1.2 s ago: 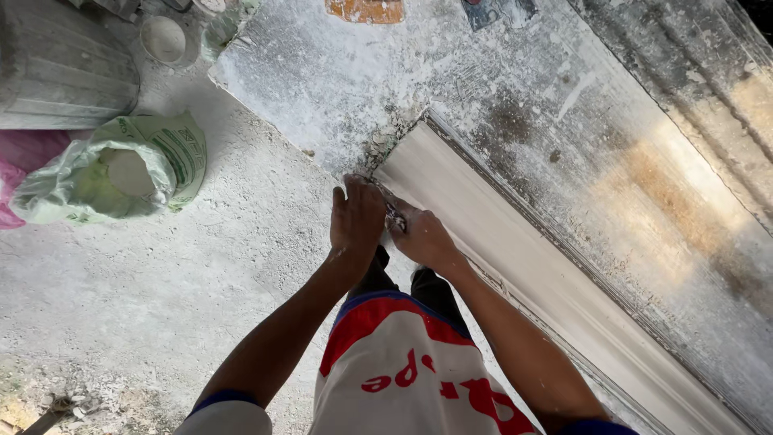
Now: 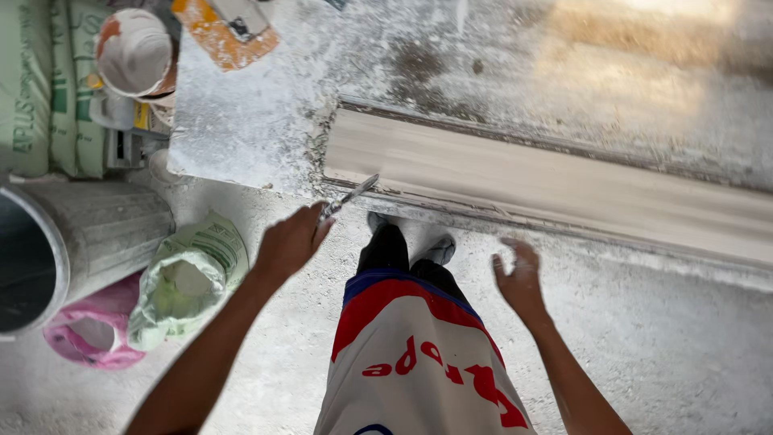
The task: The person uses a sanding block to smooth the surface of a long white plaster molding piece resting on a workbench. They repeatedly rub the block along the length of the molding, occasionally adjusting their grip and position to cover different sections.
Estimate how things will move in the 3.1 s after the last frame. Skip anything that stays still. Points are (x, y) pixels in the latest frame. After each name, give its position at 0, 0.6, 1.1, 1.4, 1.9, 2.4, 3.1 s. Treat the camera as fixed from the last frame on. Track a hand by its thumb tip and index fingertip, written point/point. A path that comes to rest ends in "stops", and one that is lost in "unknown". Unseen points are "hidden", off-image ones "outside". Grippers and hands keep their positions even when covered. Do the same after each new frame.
plaster-covered metal putty knife: (348, 197) (394, 191) (390, 191) (410, 193) (442, 201) (415, 210) (484, 227)
left hand: (329, 231)/(324, 213) (356, 191)/(369, 186) (372, 190)/(385, 186) (389, 198)/(405, 191) (408, 198)/(421, 193) (378, 203)/(406, 191) (442, 222)/(471, 217)
right hand: (493, 264)/(501, 247) (514, 238)/(569, 248) (515, 238)/(570, 249) (513, 238)/(565, 248) stops

